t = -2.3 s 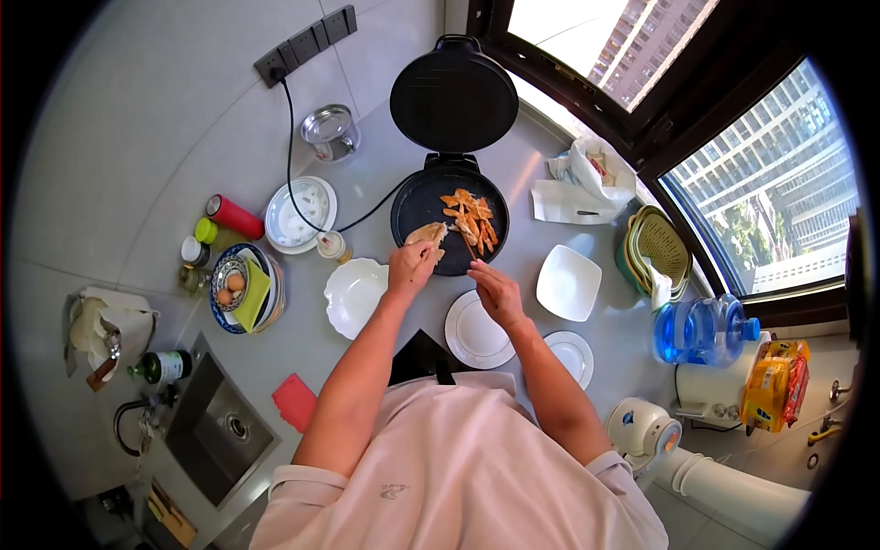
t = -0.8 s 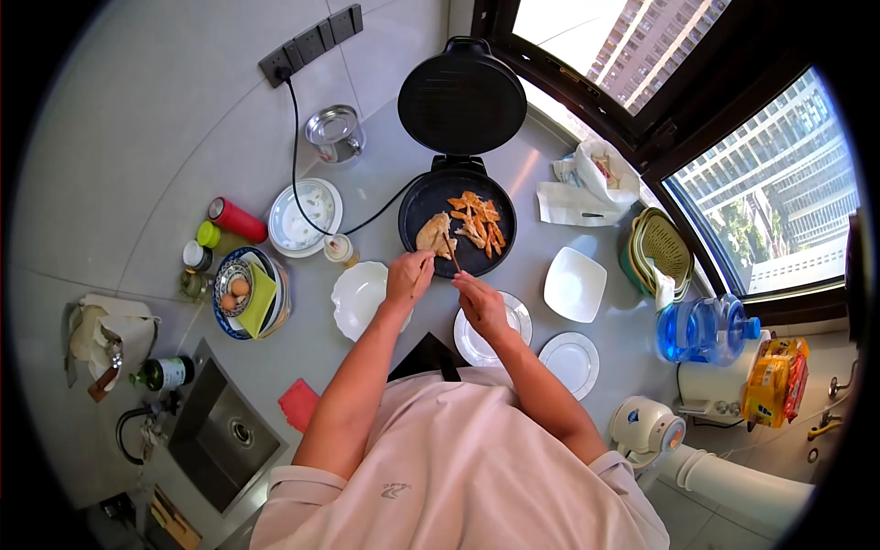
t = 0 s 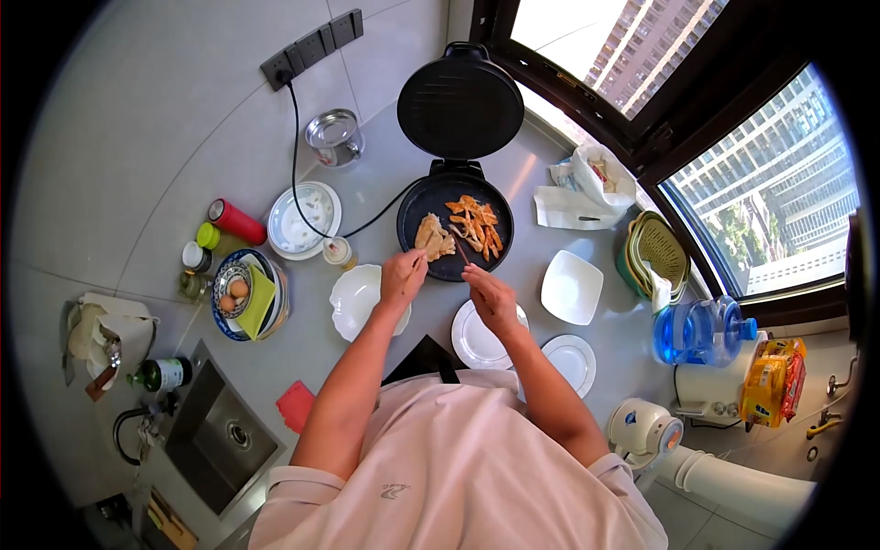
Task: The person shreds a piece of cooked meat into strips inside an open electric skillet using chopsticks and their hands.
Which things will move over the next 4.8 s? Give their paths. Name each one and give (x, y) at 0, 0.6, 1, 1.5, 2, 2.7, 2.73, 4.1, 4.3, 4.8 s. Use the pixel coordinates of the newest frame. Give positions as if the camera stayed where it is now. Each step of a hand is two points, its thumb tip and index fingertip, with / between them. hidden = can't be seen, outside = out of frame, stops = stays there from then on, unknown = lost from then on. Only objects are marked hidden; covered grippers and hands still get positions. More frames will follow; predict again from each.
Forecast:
wooden chopstick: (462, 253) (448, 252) (471, 253) (442, 246) (449, 246) (461, 250) stops
right hand: (474, 285)/(467, 275) (459, 281)/(452, 272) (478, 286)/(470, 277) (452, 270)/(444, 261) (459, 272)/(451, 263) (472, 284)/(463, 276) (473, 284)/(464, 276) (459, 267)/(453, 259) (459, 271)/(452, 263) (463, 266)/(460, 258)

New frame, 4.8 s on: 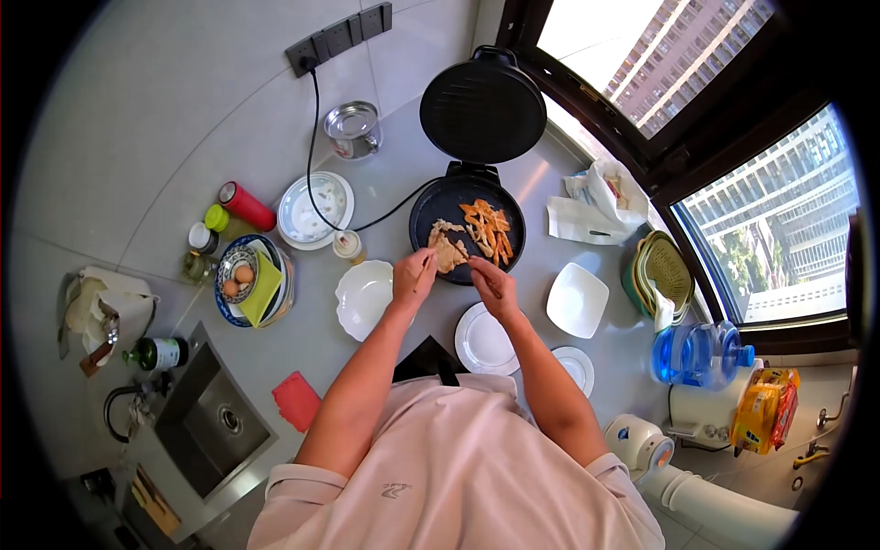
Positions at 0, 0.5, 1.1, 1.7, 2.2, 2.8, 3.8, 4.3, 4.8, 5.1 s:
right hand: (474, 271)/(472, 262) (480, 267)/(480, 259) (476, 283)/(473, 274) (478, 292)/(477, 285) (485, 292)/(485, 285) (477, 284)/(475, 276) (474, 287)/(473, 279) (476, 298)/(476, 291) (481, 292)/(481, 286) (476, 289)/(475, 283)

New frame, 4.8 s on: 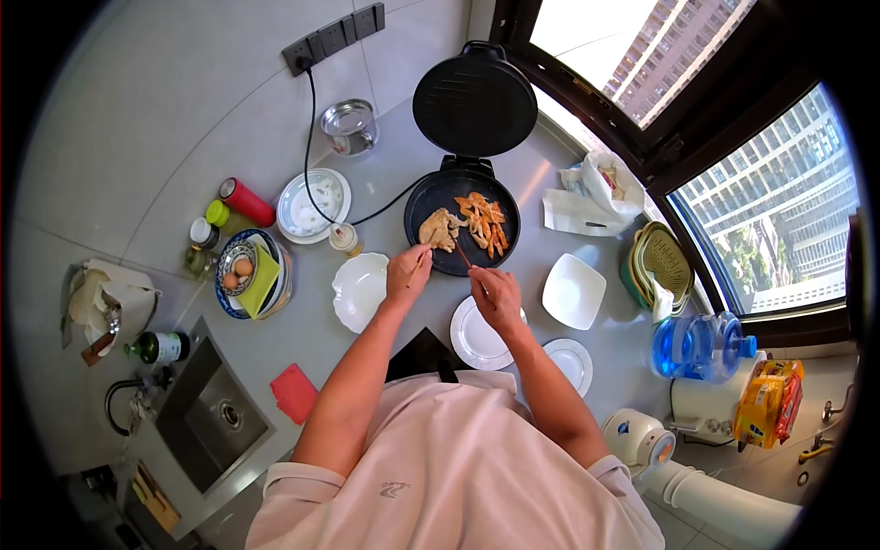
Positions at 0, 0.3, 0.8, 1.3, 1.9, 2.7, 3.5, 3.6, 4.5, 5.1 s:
wooden chopstick: (465, 257) (458, 255) (462, 255) (456, 251) (442, 250) (447, 247) (448, 245) (453, 243) (462, 245) (459, 252)
left hand: (430, 251)/(428, 245) (435, 252)/(434, 247) (430, 251)/(430, 247) (428, 245)/(425, 240) stops
right hand: (474, 281)/(473, 274) (469, 278)/(467, 272) (470, 285)/(468, 278) (462, 273)/(461, 265) (446, 281)/(444, 272) (451, 272)/(450, 262) (452, 269)/(450, 259) (458, 268)/(456, 259) (469, 272)/(468, 266) (463, 260)/(463, 253)

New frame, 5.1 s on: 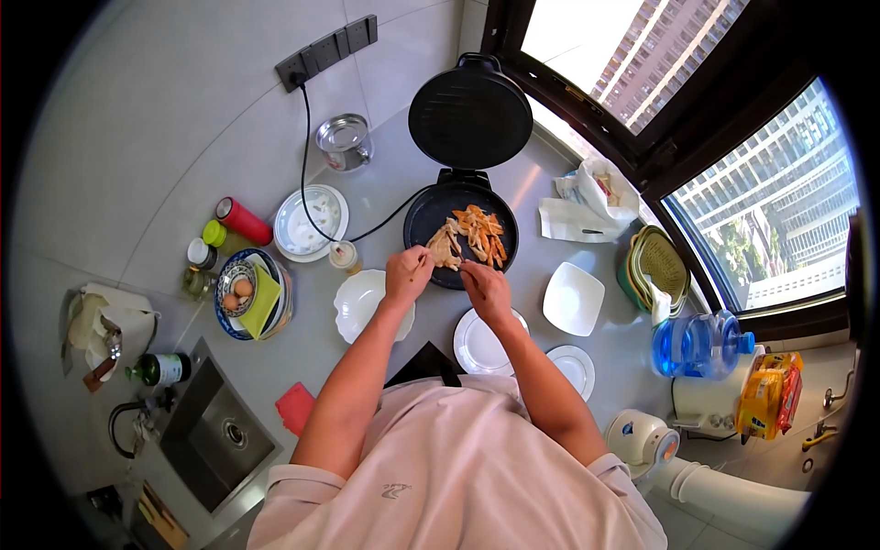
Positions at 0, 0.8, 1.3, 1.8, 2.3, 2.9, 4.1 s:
piece of cooked meat: (441, 246) (442, 242) (441, 239) stops
right hand: (464, 275)/(465, 268) (473, 289)/(471, 281) (480, 288)/(478, 279) (463, 285)/(462, 277) (479, 291)/(478, 285) (482, 295)/(480, 290) (460, 275)/(459, 272)

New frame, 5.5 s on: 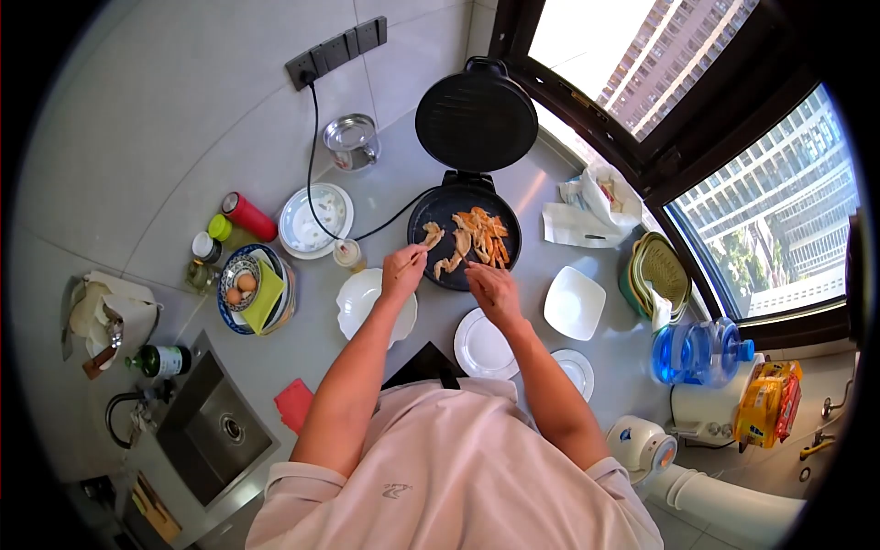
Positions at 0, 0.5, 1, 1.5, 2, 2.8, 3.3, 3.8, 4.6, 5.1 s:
wooden chopstick: (411, 261) (407, 266) (412, 265) (416, 255) (419, 272) (422, 263) (426, 259) (429, 283) stops
wooden chopstick: (466, 263) (453, 270) (450, 264) (468, 262) (470, 274) (468, 267) (477, 270) (481, 277) (484, 284) (476, 287)
left hand: (425, 252)/(425, 248) (420, 257)/(419, 252) (424, 255)/(422, 252) (419, 255)/(419, 253) (434, 260)/(433, 255) (431, 256)/(430, 253) (433, 255)/(433, 251) (443, 271)/(442, 266) stops
right hand: (471, 279)/(470, 273) (459, 285)/(459, 279) (460, 284)/(458, 278) (475, 281)/(474, 276) (474, 285)/(474, 278) (480, 291)/(479, 287) (487, 288)/(487, 283) (487, 297)/(487, 293) (489, 299)/(490, 297) (483, 304)/(483, 302)

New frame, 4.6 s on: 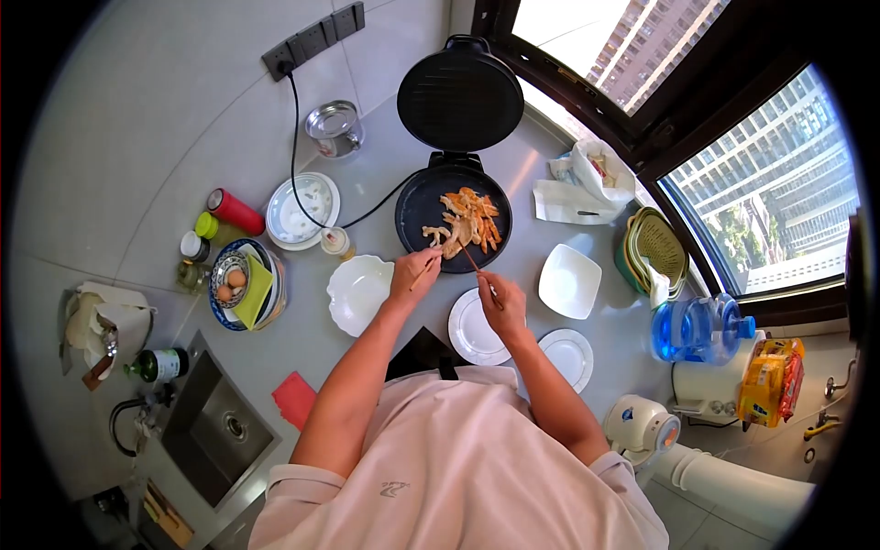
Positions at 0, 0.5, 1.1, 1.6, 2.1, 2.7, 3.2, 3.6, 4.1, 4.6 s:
right hand: (480, 280)/(481, 278) (474, 286)/(474, 283) (468, 295)/(468, 290) (465, 292)/(466, 287) (472, 301)/(471, 296) (456, 274)/(455, 267) (459, 271)/(458, 262) (476, 274)/(477, 269) (462, 278)/(462, 274) (477, 274)/(477, 267)

